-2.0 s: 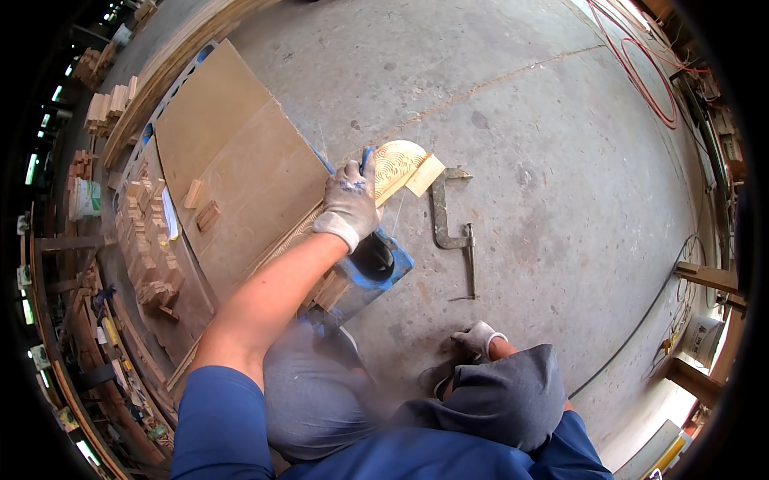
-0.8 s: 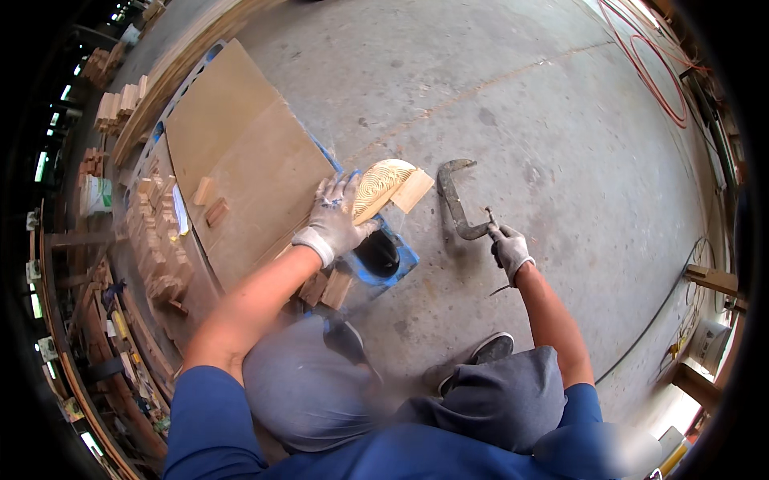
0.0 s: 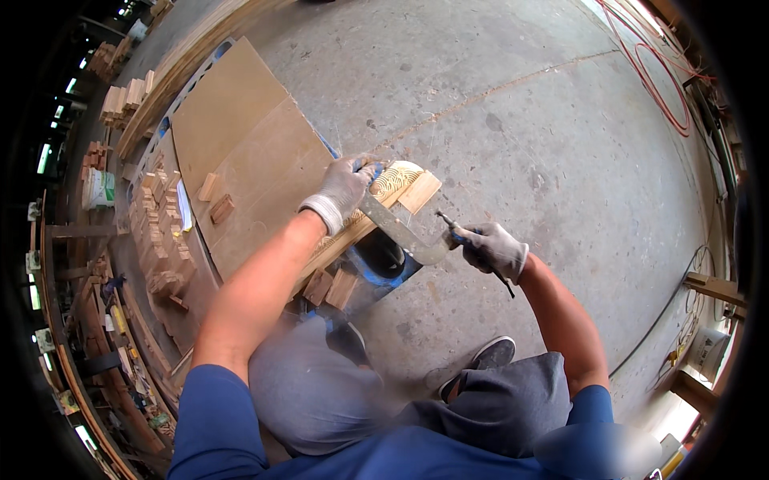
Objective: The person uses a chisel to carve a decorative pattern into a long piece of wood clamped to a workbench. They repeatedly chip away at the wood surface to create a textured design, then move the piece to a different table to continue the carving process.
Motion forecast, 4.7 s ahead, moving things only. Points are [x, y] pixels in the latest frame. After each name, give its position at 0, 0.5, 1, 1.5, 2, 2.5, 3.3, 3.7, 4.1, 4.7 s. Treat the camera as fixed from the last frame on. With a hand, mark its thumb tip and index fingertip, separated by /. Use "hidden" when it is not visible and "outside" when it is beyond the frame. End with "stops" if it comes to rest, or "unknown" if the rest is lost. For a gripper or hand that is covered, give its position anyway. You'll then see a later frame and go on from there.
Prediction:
metal C-clamp: [415, 245] [408, 228] [423, 204] [416, 210] [404, 236] [421, 207] [455, 177] [455, 174] [458, 177] [460, 179]
long carved wooden piece with end block: [329, 248] [329, 248] [329, 248] [319, 237] [322, 238] [325, 236] [334, 226] [341, 222] [352, 218] [362, 215]
left hand: [379, 168]/[385, 166] [368, 159]/[375, 159] [373, 151]/[370, 156] [382, 127]/[382, 157] [374, 160]/[377, 162] [375, 156]/[379, 162] [400, 118]/[401, 146] [396, 118]/[401, 141] [401, 119]/[403, 138] [403, 118]/[404, 136]
right hand: [457, 231]/[454, 250] [459, 234]/[454, 246] [458, 235]/[460, 244] [460, 234]/[462, 242] [463, 237]/[463, 246] [455, 236]/[464, 230] [448, 210]/[447, 226] [450, 207]/[448, 229] [449, 209]/[446, 231] [463, 241]/[467, 255]

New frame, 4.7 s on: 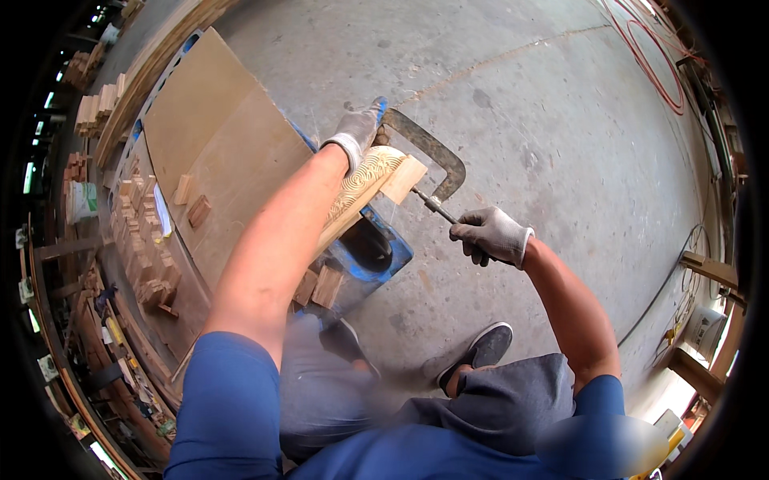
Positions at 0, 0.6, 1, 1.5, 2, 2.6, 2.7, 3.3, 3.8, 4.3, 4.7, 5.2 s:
metal C-clamp: [447, 161] [449, 160] [449, 160] [448, 160] [448, 162] [447, 163] [449, 163] [446, 165] [445, 164] [446, 165] [385, 192] [373, 195]
long carved wooden piece with end block: [340, 211] [342, 210] [341, 210] [340, 209] [341, 210] [342, 207] [342, 208] [342, 208] [339, 209] [328, 215] [287, 241] [265, 256]
left hand: [382, 98]/[384, 117] [380, 98]/[382, 118] [378, 98]/[384, 116] [377, 97]/[380, 118] [377, 97]/[380, 119] [378, 100]/[382, 119] [379, 99]/[383, 118] [378, 100]/[378, 126] [381, 102]/[376, 121] [381, 99]/[377, 127] [320, 130]/[320, 153] [307, 158]/[300, 168]
right hand: [453, 228]/[459, 242] [456, 233]/[461, 232] [497, 252]/[483, 248] [484, 262]/[483, 242] [495, 238]/[479, 246] [488, 236]/[485, 244] [484, 256]/[509, 234] [462, 254]/[488, 262] [476, 238]/[485, 270] [474, 247]/[462, 277] [412, 271]/[410, 305] [398, 275]/[402, 300]

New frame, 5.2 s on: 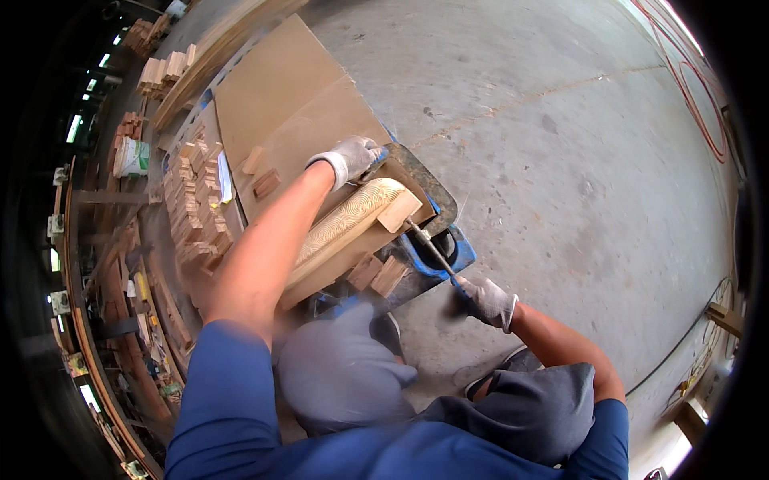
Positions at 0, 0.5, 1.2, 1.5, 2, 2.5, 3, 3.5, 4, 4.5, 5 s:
metal C-clamp: [441, 198] [438, 202] [441, 201] [444, 198] [445, 197] [447, 197] [446, 198] [446, 200] [451, 198] [452, 198] [456, 191]
long carved wooden piece with end block: [323, 240] [317, 248] [298, 261] [297, 259] [292, 262] stops
left hand: [381, 154]/[373, 162] [370, 179]/[358, 164] [375, 227]/[354, 178] [374, 225]/[356, 174] stops
right hand: [454, 277]/[451, 303] [453, 277]/[446, 303] [432, 258]/[444, 274] [438, 230]/[431, 244] [434, 231]/[431, 246] [431, 231]/[432, 248] [431, 230]/[429, 248] [426, 232]/[426, 249] [432, 233]/[434, 249] [435, 234]/[439, 253] [439, 226]/[438, 240]

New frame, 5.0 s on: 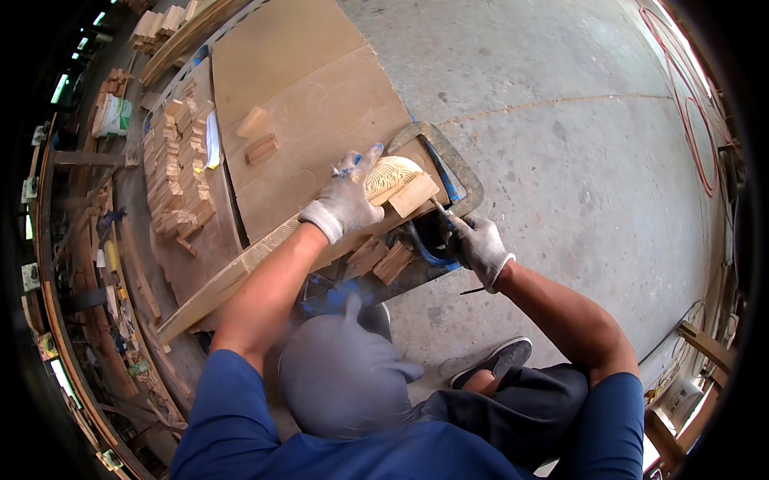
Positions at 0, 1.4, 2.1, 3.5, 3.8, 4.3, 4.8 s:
metal C-clamp: [470, 181] [476, 175] [494, 177] [509, 205] stops
left hand: [377, 205]/[372, 147] [375, 215]/[355, 163] [375, 213]/[359, 157] [369, 216]/[357, 165] stops
right hand: [450, 214]/[446, 228] [466, 209]/[466, 226] [509, 194]/[505, 212] [500, 254]/[506, 251] stops

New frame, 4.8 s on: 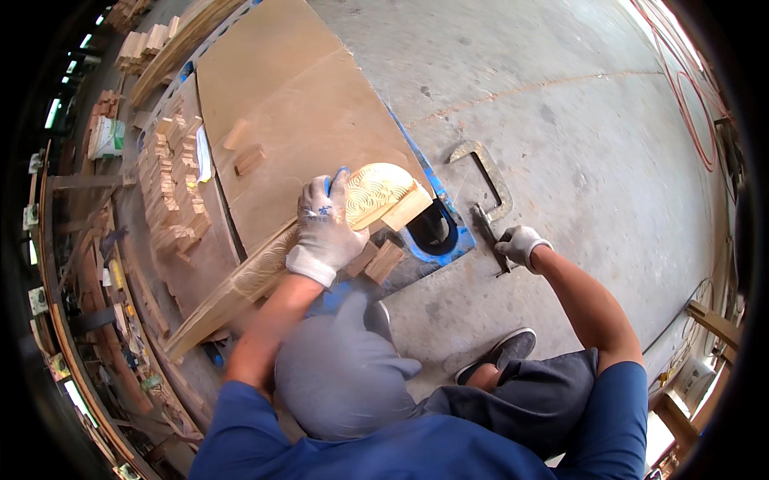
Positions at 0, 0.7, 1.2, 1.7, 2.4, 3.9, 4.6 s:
metal C-clamp: [502, 193] [503, 194] [505, 182] [595, 175] [500, 192] stops
long carved wooden piece with end block: [275, 257] [290, 251] [323, 235] [332, 231] [369, 218] [373, 214] [386, 212]
left hand: [359, 220]/[343, 169] [389, 216]/[375, 160] [423, 211]/[412, 158] [436, 206]/[423, 154] [441, 135]/[447, 120] [457, 108]/[460, 118] [482, 110]/[468, 123]
right hand: [499, 248]/[504, 245] [490, 246]/[502, 241] [500, 204]/[491, 215] [553, 214]/[546, 205] [498, 227]/[499, 222] [484, 231]/[484, 231] [487, 230]/[487, 232]

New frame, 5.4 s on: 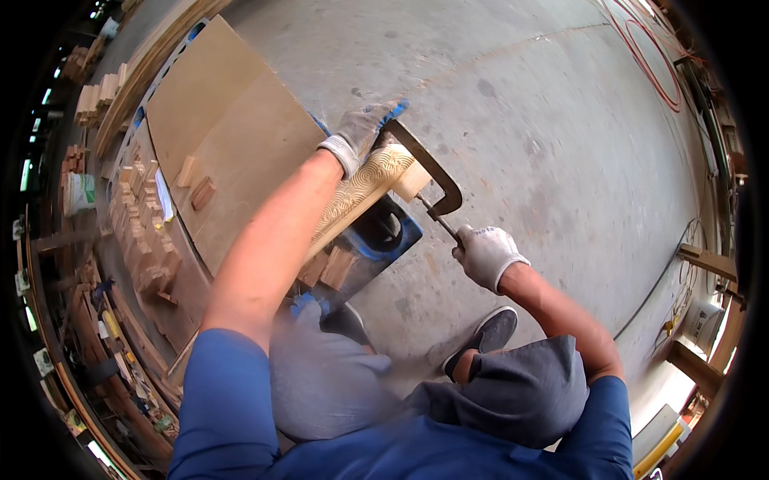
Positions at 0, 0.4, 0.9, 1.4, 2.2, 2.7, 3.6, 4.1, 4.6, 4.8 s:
metal C-clamp: [445, 182] [442, 182] [444, 184] [450, 181] [448, 176] [447, 175] [455, 165] stops
left hand: [400, 103]/[401, 112] [397, 102]/[400, 106] [397, 102]/[400, 107] [406, 102]/[404, 108] [396, 102]/[399, 107] [400, 99]/[396, 114] [402, 102]/[384, 123] stops
right hand: [461, 252]/[469, 248] [466, 259]/[474, 252] [468, 264]/[482, 258] [482, 258]/[474, 263] [473, 252]/[482, 254] [474, 252]/[483, 255] [475, 252]/[483, 255] [445, 230]/[464, 248] [452, 236]/[468, 243] [460, 244]/[475, 253]

